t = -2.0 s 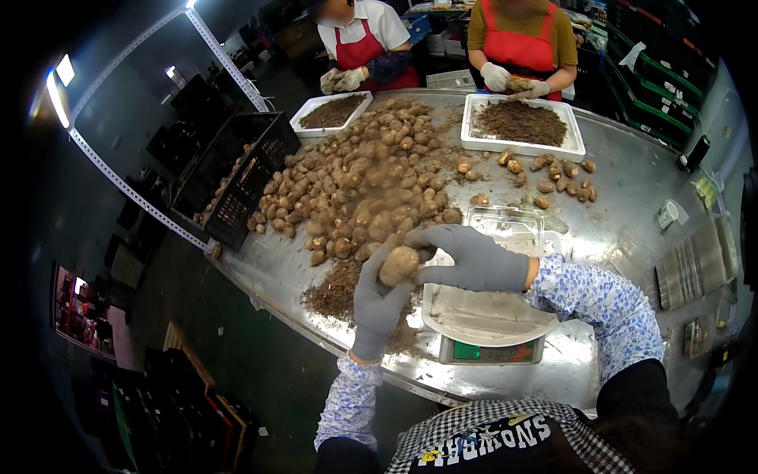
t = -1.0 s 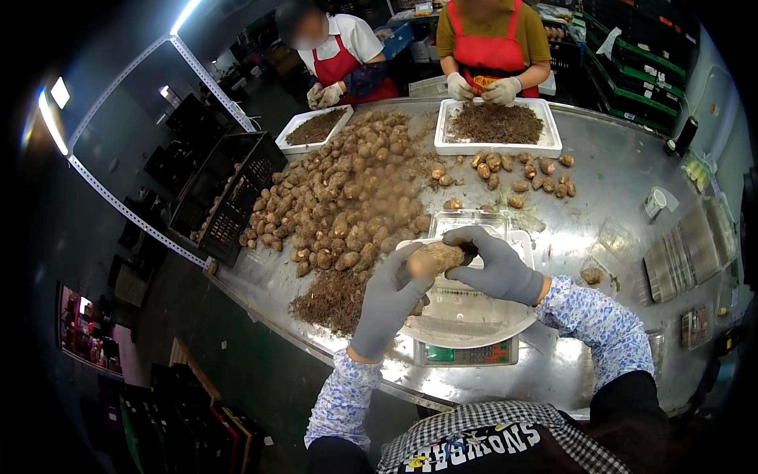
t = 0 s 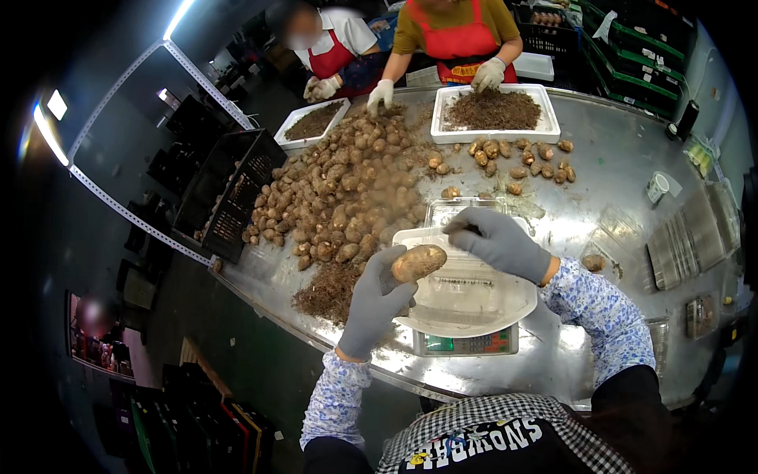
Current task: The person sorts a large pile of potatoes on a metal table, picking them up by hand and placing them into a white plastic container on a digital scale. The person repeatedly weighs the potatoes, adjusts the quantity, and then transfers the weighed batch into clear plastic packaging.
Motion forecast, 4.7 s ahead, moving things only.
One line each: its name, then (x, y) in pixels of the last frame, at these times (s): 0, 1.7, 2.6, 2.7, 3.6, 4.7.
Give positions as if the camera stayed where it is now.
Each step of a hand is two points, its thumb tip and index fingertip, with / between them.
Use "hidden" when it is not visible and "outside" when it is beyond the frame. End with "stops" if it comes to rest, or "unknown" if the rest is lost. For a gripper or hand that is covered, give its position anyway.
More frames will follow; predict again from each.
oblong brown taro: (418, 263) (466, 289) stops
yellowish patchy taro: (435, 161) (443, 143) (333, 239) (329, 252) (335, 264) (586, 283)
small round taro: (404, 308) (356, 291) (339, 288) (337, 287) (343, 301) hidden
left hand: (416, 285)/(406, 251) (354, 269)/(360, 269) (347, 249)/(340, 236) (339, 263)/(333, 245) (347, 278)/(336, 252) (453, 295)/(457, 273)
right hand: (453, 244)/(453, 236) (447, 156)/(443, 140) (351, 234)/(358, 225) (350, 230)/(362, 223) (349, 249)/(350, 246) (574, 292)/(582, 267)

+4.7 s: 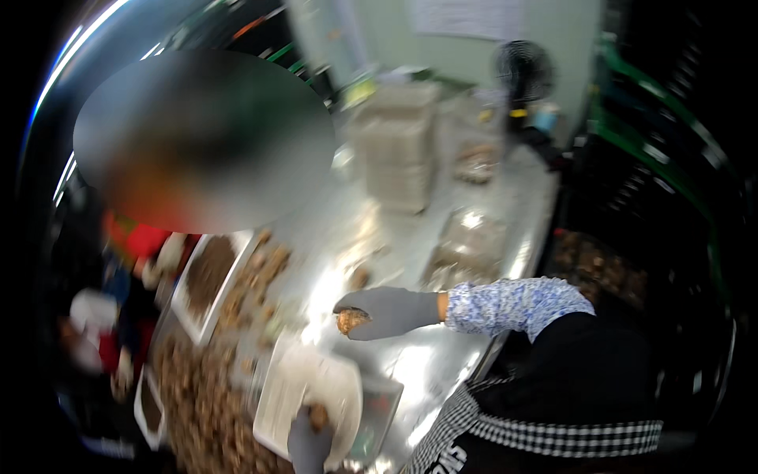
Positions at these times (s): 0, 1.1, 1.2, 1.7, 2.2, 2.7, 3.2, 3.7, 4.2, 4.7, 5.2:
yellowish patchy taro: (352, 319) (370, 270) (373, 268) (388, 260) stops
long tapered brown taro: hidden hidden hidden hidden (256, 257) (250, 320) (274, 387) (326, 424) stops
round dark brown taro: hidden hidden hidden (242, 329) (242, 329) (242, 329) (242, 329) (242, 329) (243, 335) (222, 385) (237, 436)
left hand: (325, 418)/(308, 404) (333, 429)/(304, 416) (334, 425)/(304, 411) (341, 426)/(310, 410) (335, 430)/(303, 408) (266, 391)/(250, 381) (265, 393)/(251, 382) (290, 428)/(272, 415) (261, 417)/(260, 410) (227, 393)/(215, 376) (255, 431)/(225, 426)
right hand: (356, 333)/(343, 308) (385, 285)/(378, 271) (386, 290)/(381, 281) (319, 273)/(324, 264) (260, 268)/(258, 254) (262, 327)/(236, 310) (289, 391)/(266, 378) (268, 277)/(266, 274) (254, 338)/(240, 334) (241, 379)/(212, 375) (243, 425)/(231, 420)

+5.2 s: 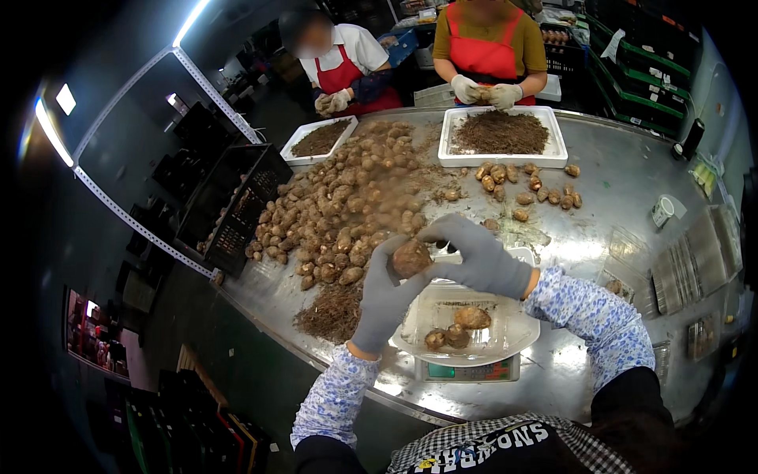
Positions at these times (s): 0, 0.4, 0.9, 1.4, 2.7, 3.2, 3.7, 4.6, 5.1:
round dark brown taro: (411, 260) (397, 278) (444, 319) stops
large tan oval taro: hidden hidden hidden hidden (475, 224) (424, 252) (410, 261) (313, 300) (321, 299)
left hand: (429, 275)/(406, 239) (414, 291)/(388, 257) (411, 297)/(414, 269) (386, 267)/(390, 264) (446, 253)/(440, 229) (412, 267)/(409, 236) (409, 277)/(399, 244) (317, 309)/(305, 288) (330, 311)/(310, 290)
right hand: (433, 263)/(429, 247) (428, 251)/(437, 259) (525, 181)/(525, 180) (480, 182)/(477, 170) (484, 241)/(474, 206) (475, 244)/(474, 254) (423, 269)/(433, 256) (329, 269)/(342, 267) (334, 266)/(348, 267)

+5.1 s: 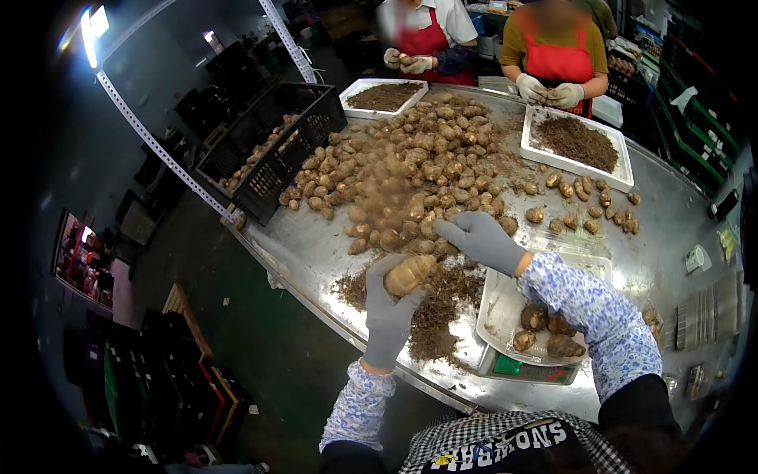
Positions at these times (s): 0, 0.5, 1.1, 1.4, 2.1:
large tan oval taro: (410, 274) (419, 269) (418, 270) (409, 270) (439, 280)
left hand: (418, 290)/(398, 260) (421, 278)/(406, 253) (422, 278)/(411, 252) (415, 282)/(399, 253) (437, 299)/(428, 268)
right hand: (434, 236)/(441, 240) (432, 236)/(437, 241) (428, 249)/(429, 243) (434, 243)/(436, 240) (456, 240)/(469, 242)

